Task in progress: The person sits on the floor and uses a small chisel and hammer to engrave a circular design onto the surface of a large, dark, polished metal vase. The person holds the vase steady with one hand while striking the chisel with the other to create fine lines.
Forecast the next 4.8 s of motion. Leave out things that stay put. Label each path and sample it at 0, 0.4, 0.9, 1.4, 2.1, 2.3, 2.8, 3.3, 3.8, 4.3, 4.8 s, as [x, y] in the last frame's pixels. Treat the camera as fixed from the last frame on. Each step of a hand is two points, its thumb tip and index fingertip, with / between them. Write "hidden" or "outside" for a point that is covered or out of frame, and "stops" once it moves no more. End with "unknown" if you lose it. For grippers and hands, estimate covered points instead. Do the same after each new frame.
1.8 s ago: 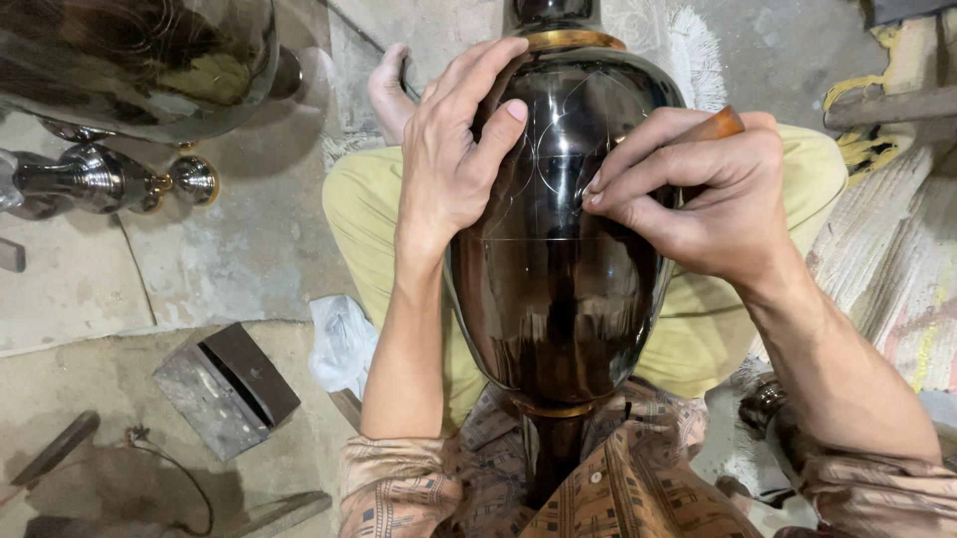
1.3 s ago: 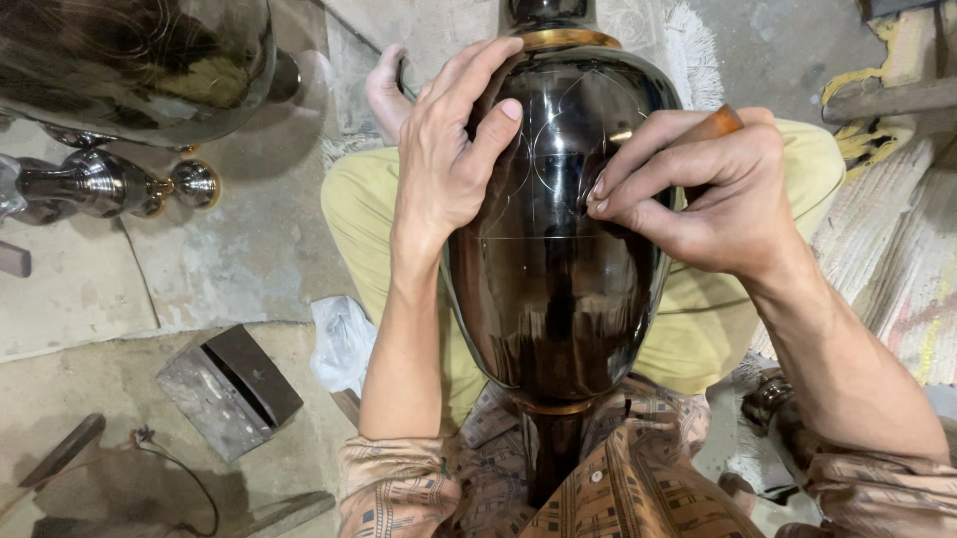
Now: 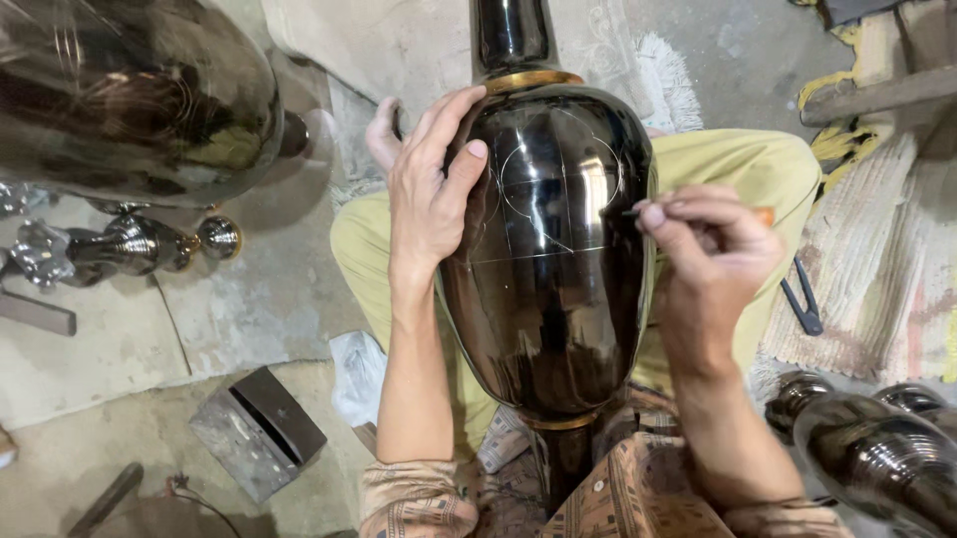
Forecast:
small engraving chisel with orange handle: [706, 215] [695, 221] [695, 223] [696, 227] [691, 232] [690, 234] [688, 237] [684, 247] [687, 247] [684, 253] [680, 259]
right hand: [653, 213]/[668, 212] [632, 211]/[649, 211] [631, 212]/[649, 214] [633, 215]/[647, 220] [627, 222]/[639, 227] [624, 225]/[637, 230] [624, 228]/[639, 232] [614, 234]/[629, 242] [622, 233]/[637, 238] [615, 238]/[631, 243] [611, 242]/[627, 250]

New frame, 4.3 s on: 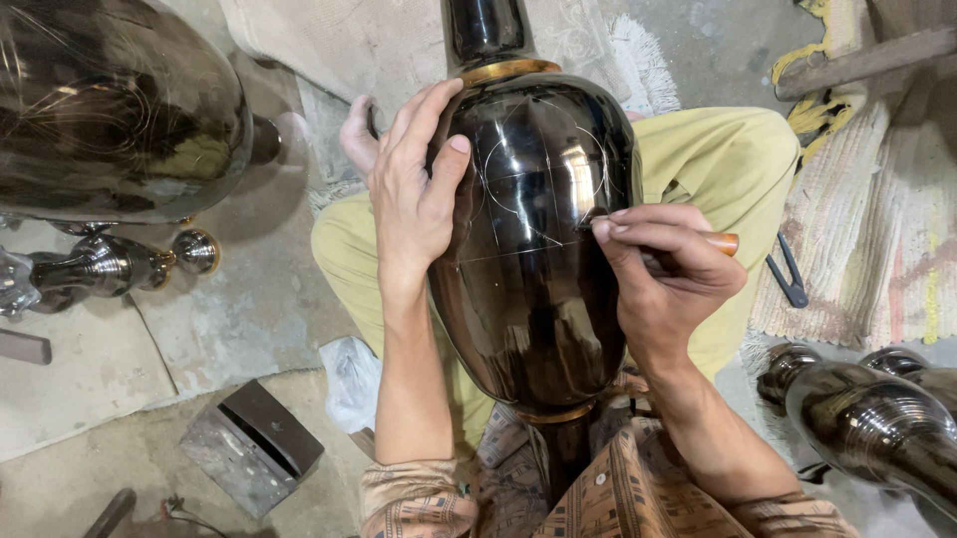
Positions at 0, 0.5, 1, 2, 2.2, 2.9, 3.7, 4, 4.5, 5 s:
large dark polished vase with gold rings: [534, 245] [533, 246] [533, 249] [531, 249] [528, 250] [526, 245] [524, 249] [519, 250] [509, 249] [509, 249]
small engraving chisel with orange handle: [668, 236] [665, 243] [656, 252] hidden hidden [672, 241] [709, 233] [642, 179] [592, 157] [597, 164]
left hand: [462, 136]/[453, 85] [459, 137]/[452, 85] [460, 138]/[451, 87] [386, 131]/[413, 104] [396, 141]/[412, 113] [382, 173]/[400, 130] [416, 141]/[434, 83] [415, 138]/[431, 80] [409, 142]/[422, 84] [414, 145]/[422, 86]
right hand: [599, 225]/[615, 229] [595, 229]/[611, 237] [577, 245]/[591, 252] [658, 192]/[633, 233] [653, 193]/[653, 254] [633, 229]/[649, 191] [654, 243]/[661, 191] [591, 203]/[599, 148] [530, 190]/[527, 156] [536, 189]/[531, 183]

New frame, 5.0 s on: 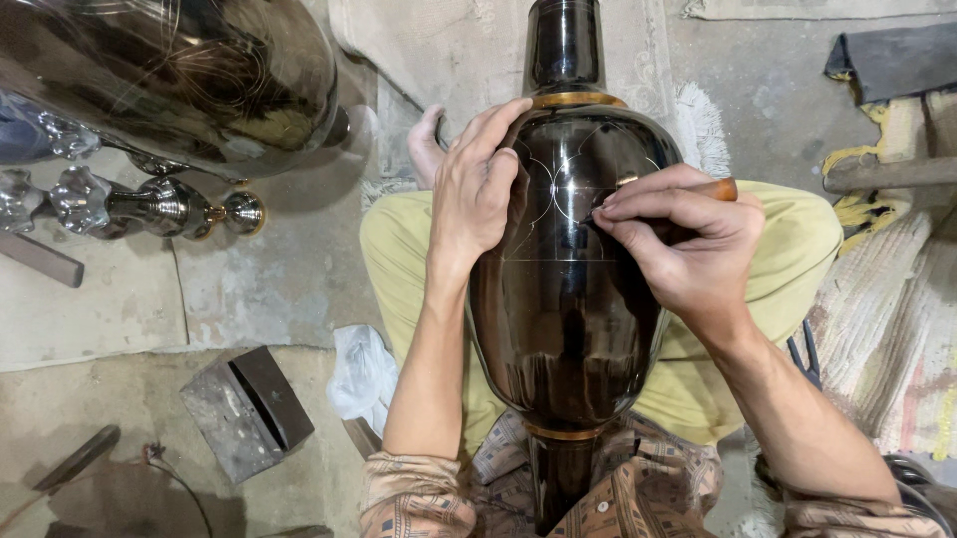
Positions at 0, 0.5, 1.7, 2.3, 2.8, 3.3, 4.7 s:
large dark polished vase with gold rings: [568, 266] [569, 265] [574, 262] [576, 263] [575, 262] [577, 262] [587, 260]
small engraving chisel with orange handle: [676, 202] [676, 197] [683, 185] [693, 191] [698, 197] [704, 210] [726, 245]
right hand: [612, 214]/[611, 208] [615, 212]/[609, 207] [624, 225]/[619, 224] [641, 234]/[634, 238] [644, 243]/[643, 244] [649, 248]/[651, 248] [671, 228]/[687, 229]

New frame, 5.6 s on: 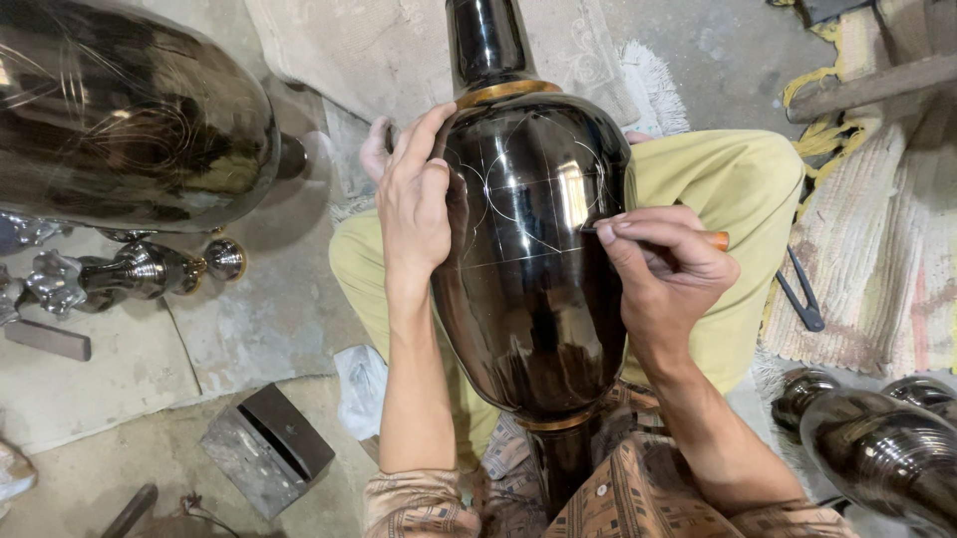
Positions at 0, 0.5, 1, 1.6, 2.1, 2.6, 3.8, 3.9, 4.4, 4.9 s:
large dark polished vase with gold rings: [532, 257] [534, 257] [533, 259] [533, 260] [534, 257] [534, 260] [537, 265] [535, 268] [520, 276] [521, 269]
small engraving chisel with orange handle: [665, 235] [665, 240] [662, 247] [661, 250] [660, 253] [654, 257] [678, 273] [684, 277] [689, 268] [589, 181]
left hand: [431, 164]/[448, 109] [434, 165]/[450, 110] [434, 164]/[449, 111] [433, 164]/[448, 111] [435, 162]/[449, 107] [434, 161]/[447, 106] [408, 199]/[432, 181] [407, 198]/[429, 169] [441, 159]/[446, 106] [445, 160]/[447, 109]
right hand: [607, 228]/[621, 226] [604, 232]/[615, 232] [599, 236]/[614, 236] [602, 240]/[614, 240] [602, 241]/[613, 240] [586, 250]/[597, 254] [633, 261]/[649, 219] [640, 264]/[650, 222] [646, 267]/[645, 225] [529, 213]/[520, 185]

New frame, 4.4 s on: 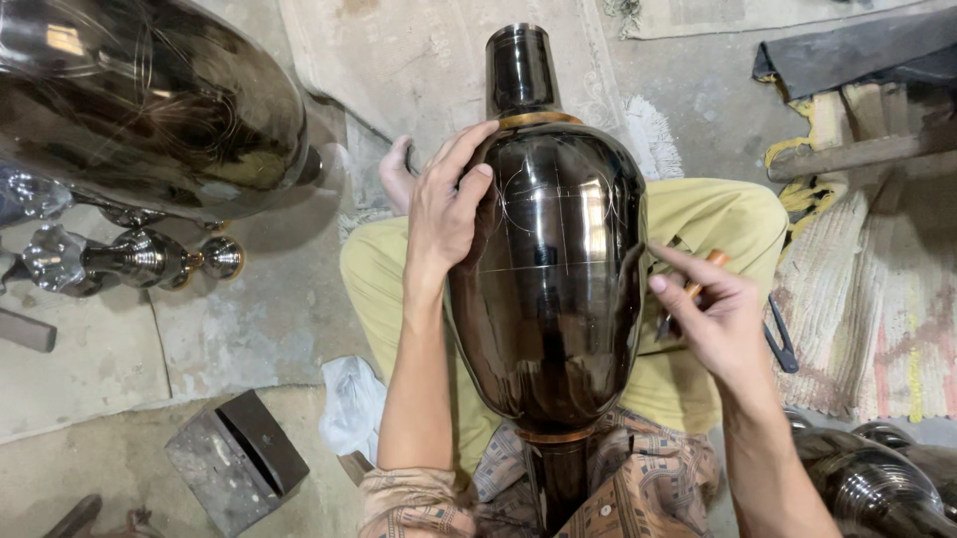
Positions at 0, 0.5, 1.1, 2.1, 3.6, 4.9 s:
small engraving chisel with orange handle: [694, 287] [622, 192] [610, 194] [614, 190] [620, 194] [686, 207]
right hand: [654, 283]/[655, 246] [563, 217]/[561, 190] [559, 217]/[550, 211] [560, 221]/[554, 220] [579, 241]/[576, 242] [641, 208]/[652, 201]

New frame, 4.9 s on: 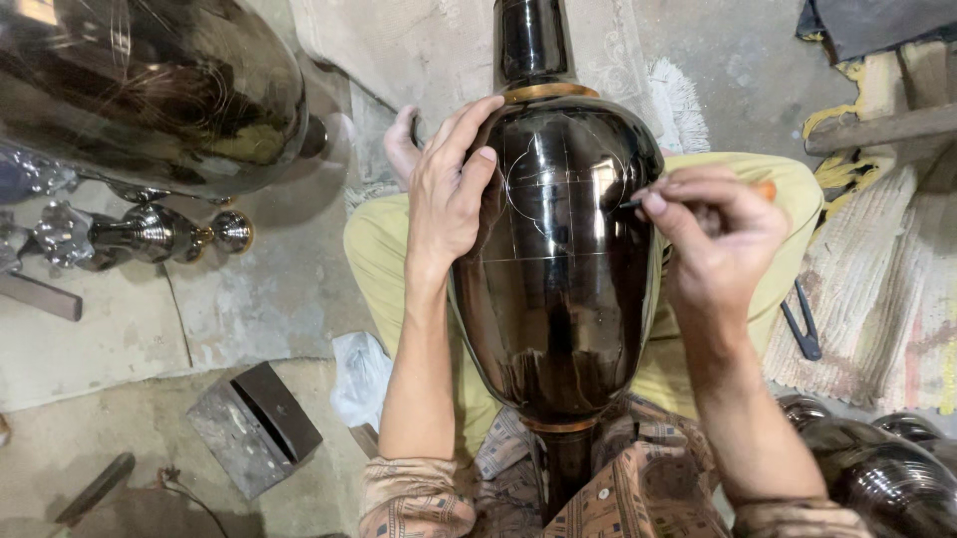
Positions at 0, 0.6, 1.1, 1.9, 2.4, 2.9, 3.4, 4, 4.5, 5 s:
small engraving chisel with orange handle: [703, 196] [694, 224] [692, 227] [691, 230] [692, 233] [692, 233] [691, 240] [688, 248] [680, 259] [671, 270]
right hand: [653, 195]/[665, 189] [634, 214]/[647, 212] [634, 217]/[646, 216] [632, 220]/[642, 221] [633, 220]/[643, 226] [634, 225]/[647, 227] [634, 227]/[646, 227] [629, 233]/[641, 239] [618, 246]/[633, 248] [608, 254]/[621, 261]

